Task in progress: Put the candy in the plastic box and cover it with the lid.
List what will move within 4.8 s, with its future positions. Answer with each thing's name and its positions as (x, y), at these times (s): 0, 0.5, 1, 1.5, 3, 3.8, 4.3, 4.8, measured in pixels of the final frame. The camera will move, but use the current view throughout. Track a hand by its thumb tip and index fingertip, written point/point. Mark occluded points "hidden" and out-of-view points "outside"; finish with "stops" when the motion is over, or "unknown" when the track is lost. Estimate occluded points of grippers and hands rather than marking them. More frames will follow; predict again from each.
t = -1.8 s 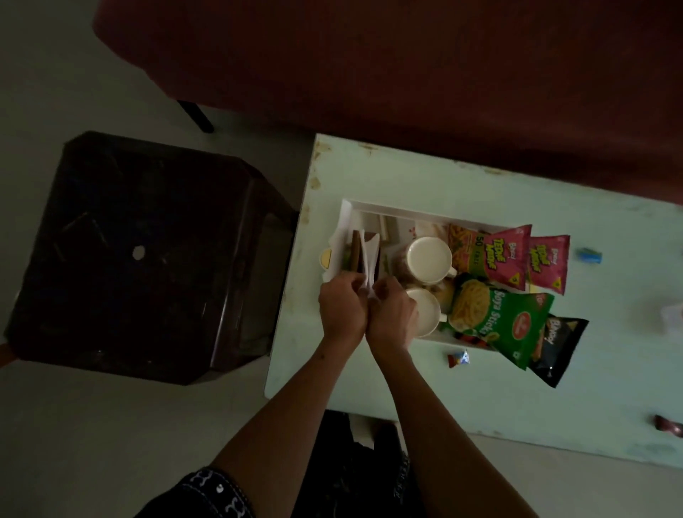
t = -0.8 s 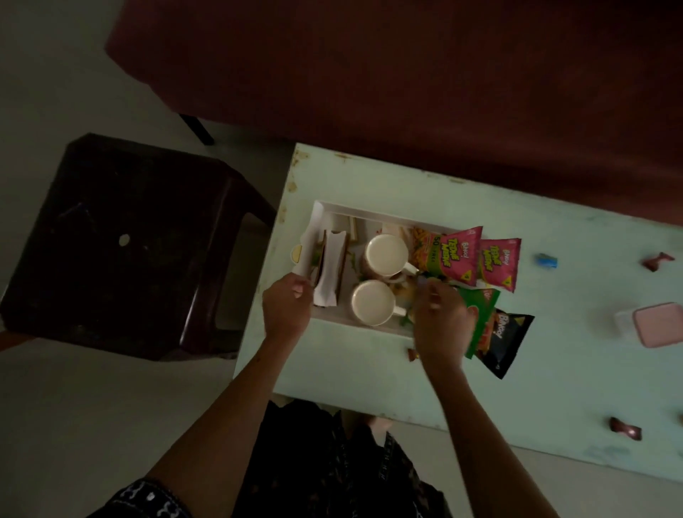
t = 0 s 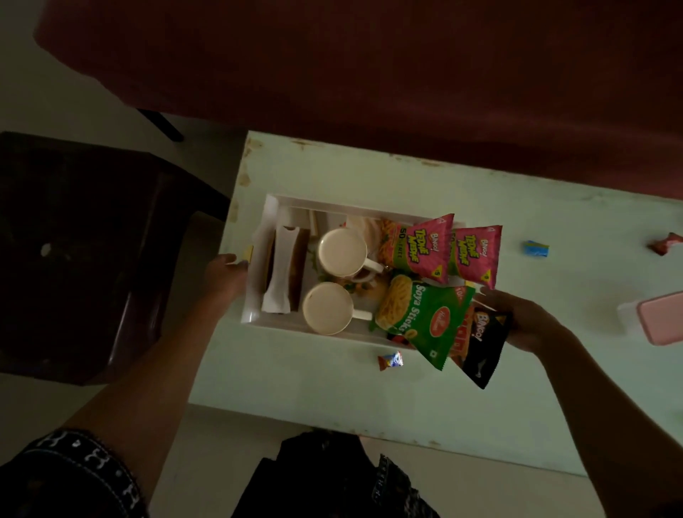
white tissue: (283, 269) (282, 269) (311, 276) (388, 287) (401, 292) stops
white tray with mugs and snack packets: (361, 274) (357, 276) (387, 286) (465, 297) stops
clear plastic box: (638, 320) (638, 320) (638, 320) hidden hidden hidden (645, 357) (661, 376)
pink lid: (664, 318) (664, 318) (664, 318) (664, 318) (664, 318) (663, 314) outside outside
left hand: (246, 263)/(236, 259) (253, 271)/(246, 256) (280, 276)/(274, 259) (354, 287)/(343, 271) (495, 402)/(492, 391) outside/(675, 397) (678, 371)/(643, 370) outside
right hand: (479, 296)/(472, 297) (473, 289)/(471, 292) (508, 302)/(508, 306) (590, 317)/(596, 320) outside (644, 327)/(672, 304) outside outside

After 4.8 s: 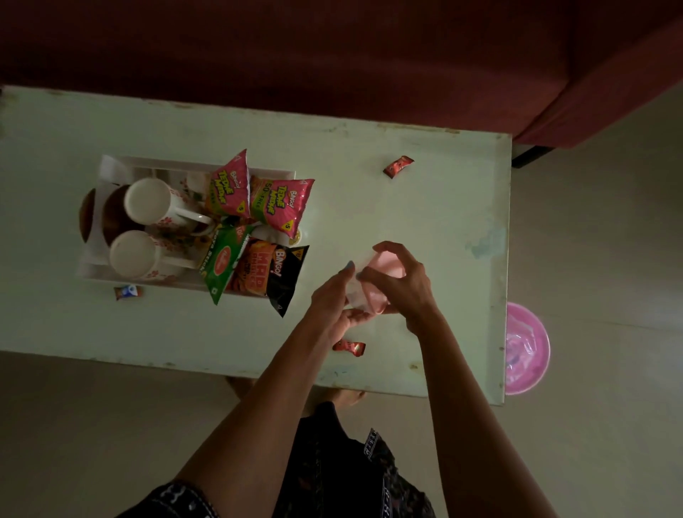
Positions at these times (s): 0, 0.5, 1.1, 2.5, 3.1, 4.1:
pink lid: (384, 279) (430, 277) stops
red wrapped candy: (350, 347) (350, 347) (350, 347) (362, 287) (363, 301) (363, 301)
gold wrapped candy: (430, 329) (430, 329) (430, 329) (377, 297) hidden hidden
left hand: (354, 266)/(359, 277) (337, 279)/(353, 287) (331, 307)/(338, 315) (363, 286)/(365, 293) (147, 323)/(146, 314) (243, 361)/(249, 350)
right hand: (359, 271)/(373, 247) (403, 270)/(440, 245) (379, 290)/(395, 275) (380, 299)/(376, 288) (346, 281)/(344, 269) (349, 273)/(348, 266)

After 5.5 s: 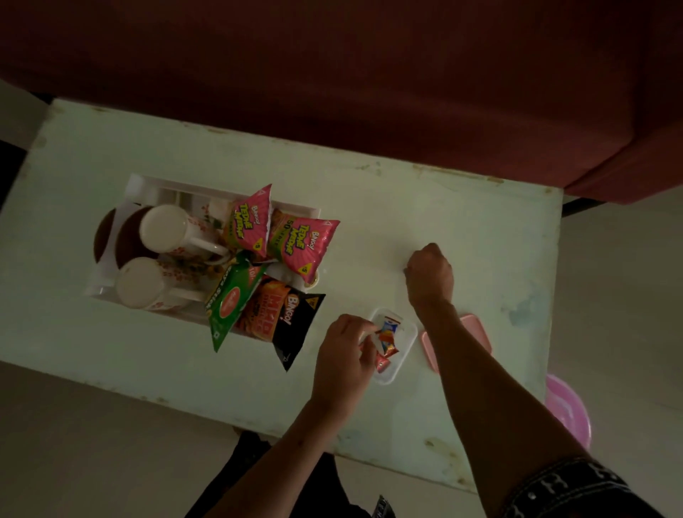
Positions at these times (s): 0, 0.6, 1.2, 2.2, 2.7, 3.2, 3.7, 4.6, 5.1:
clear plastic box: (388, 345) (384, 342) (387, 339) (382, 343) (384, 340) (376, 351) (368, 366) stops
pink lid: (459, 342) (459, 342) (448, 339) (388, 360) (384, 351) (376, 360) (369, 374) stops
red wrapped candy: hidden (411, 340) (373, 341) hidden hidden hidden hidden hidden hidden
left hand: (369, 339)/(374, 328) (368, 341)/(370, 326) (363, 340)/(364, 321) (366, 375)/(363, 356) (354, 359)/(356, 341) (350, 373)/(349, 327) (357, 402)/(345, 331) (353, 412)/(345, 330) (349, 409)/(345, 330)
right hand: (419, 267)/(419, 261) (393, 340)/(389, 321) (413, 347)/(456, 317) (402, 356)/(405, 384) (399, 370)/(407, 362) (396, 383)/(403, 339) (372, 413)/(389, 342) (376, 420)/(387, 342) (386, 417)/(390, 342)

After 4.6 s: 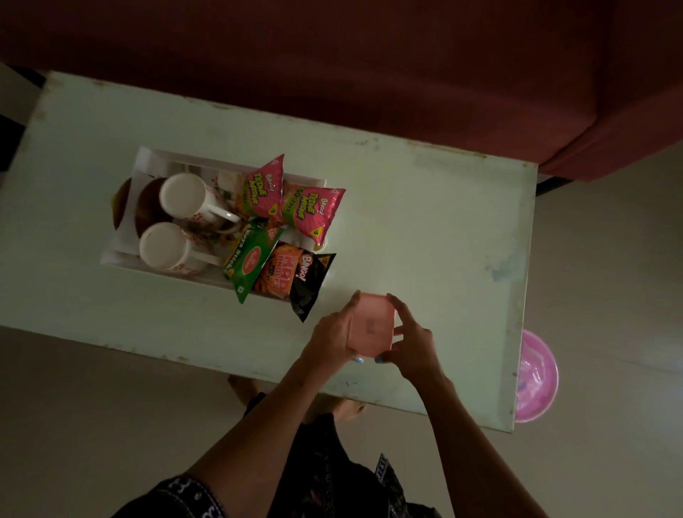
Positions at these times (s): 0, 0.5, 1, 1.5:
clear plastic box: (367, 325) (366, 324) (377, 301) (349, 258)
pink lid: (371, 325) (371, 324) (381, 302) (349, 257)
left hand: (363, 355)/(354, 285) (359, 353)/(353, 285) (348, 348)/(339, 308) (292, 360)/(298, 344)
right hand: (382, 361)/(389, 296) (390, 359)/(392, 296) (392, 317)/(397, 310) (361, 272)/(365, 266)

